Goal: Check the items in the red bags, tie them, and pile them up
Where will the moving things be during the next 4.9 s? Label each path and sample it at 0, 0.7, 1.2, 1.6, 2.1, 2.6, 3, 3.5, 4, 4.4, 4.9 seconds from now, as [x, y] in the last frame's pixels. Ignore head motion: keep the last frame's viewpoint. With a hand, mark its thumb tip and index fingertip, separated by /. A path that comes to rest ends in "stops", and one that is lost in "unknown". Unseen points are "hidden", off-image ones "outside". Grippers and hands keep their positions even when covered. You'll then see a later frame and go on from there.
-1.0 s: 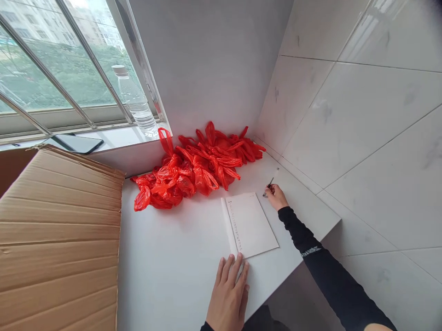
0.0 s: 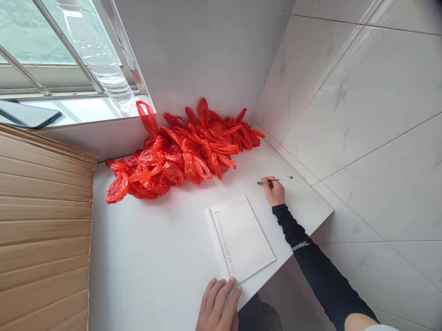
black and clear pen: [275, 180] [258, 295] [274, 232] [247, 251] [240, 271] [241, 269] [240, 270] [240, 269] [242, 269] [241, 268] [245, 264]
black pen cap: hidden hidden hidden [216, 305] [221, 315] [223, 313] [223, 311] [222, 311] [222, 311] [222, 311] [217, 314]
right hand: [263, 178]/[263, 181] [248, 307]/[241, 319] [276, 225]/[265, 234] [231, 252]/[229, 247] [227, 271]/[219, 269] [228, 271]/[223, 273] [227, 270]/[222, 272] [227, 270]/[222, 273] [229, 269]/[224, 273] [229, 270]/[224, 273] [233, 267]/[227, 269]

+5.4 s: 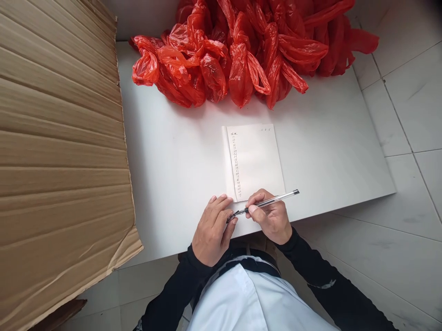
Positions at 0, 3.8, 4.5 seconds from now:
black and clear pen: [269, 201] [307, 143] [307, 143]
red plastic bag: [146, 68] [144, 123] [200, 191]
left hand: [232, 221]/[235, 217] [138, 210]/[155, 195] [194, 194]/[195, 182]
right hand: [249, 208]/[247, 210] [168, 151]/[162, 149] [205, 184]/[194, 177]

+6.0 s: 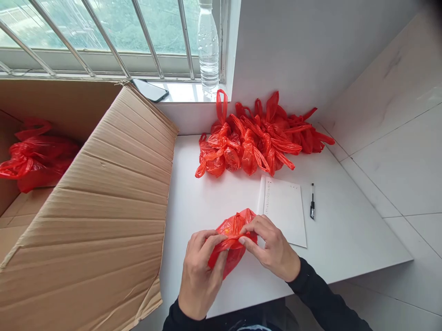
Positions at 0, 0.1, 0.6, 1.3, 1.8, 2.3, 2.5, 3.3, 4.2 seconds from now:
red plastic bag: [231, 239] [232, 239] [227, 242] [235, 233] [236, 247] [226, 226] [227, 236] stops
left hand: [227, 247]/[230, 239] [221, 245]/[225, 240] [201, 241]/[202, 235] [209, 251]/[189, 236] [198, 267]/[188, 271] [204, 222]/[198, 218] [203, 241]/[203, 241] [198, 235]/[200, 239] [201, 241]/[208, 232]
right hand: [243, 240]/[240, 234] [248, 233]/[247, 234] [266, 218]/[263, 224] [275, 230]/[267, 237] [269, 246]/[266, 233] [269, 221]/[266, 217] [263, 236]/[262, 239] [266, 229]/[263, 233] [270, 228]/[265, 235]

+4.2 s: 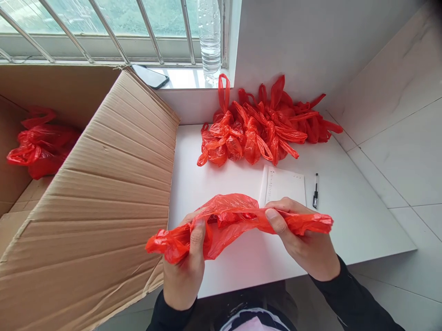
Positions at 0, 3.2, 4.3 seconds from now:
red plastic bag: [228, 221] [218, 262] [227, 247]
left hand: [201, 224]/[208, 217] [213, 231]/[231, 229] [215, 237]/[227, 218]

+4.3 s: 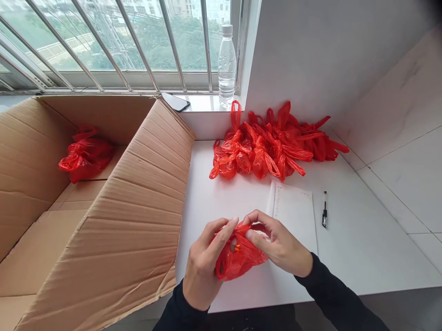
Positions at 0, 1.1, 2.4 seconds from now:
red plastic bag: [238, 253] [244, 259] [231, 238]
left hand: [227, 243]/[239, 226] [229, 253]/[237, 239] [231, 248]/[235, 226]
right hand: [247, 232]/[243, 232] [250, 228]/[247, 233] [246, 245]/[242, 224]

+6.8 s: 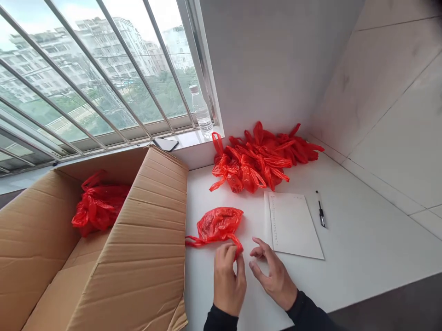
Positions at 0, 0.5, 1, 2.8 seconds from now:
red plastic bag: [219, 225] [229, 271] [244, 276] [254, 274]
left hand: [238, 254]/[243, 252] [222, 316]/[218, 303] [211, 313]/[209, 317] unknown
right hand: [255, 263]/[254, 241] [257, 266]/[250, 264] [267, 262]/[262, 259] [265, 253]/[262, 233]

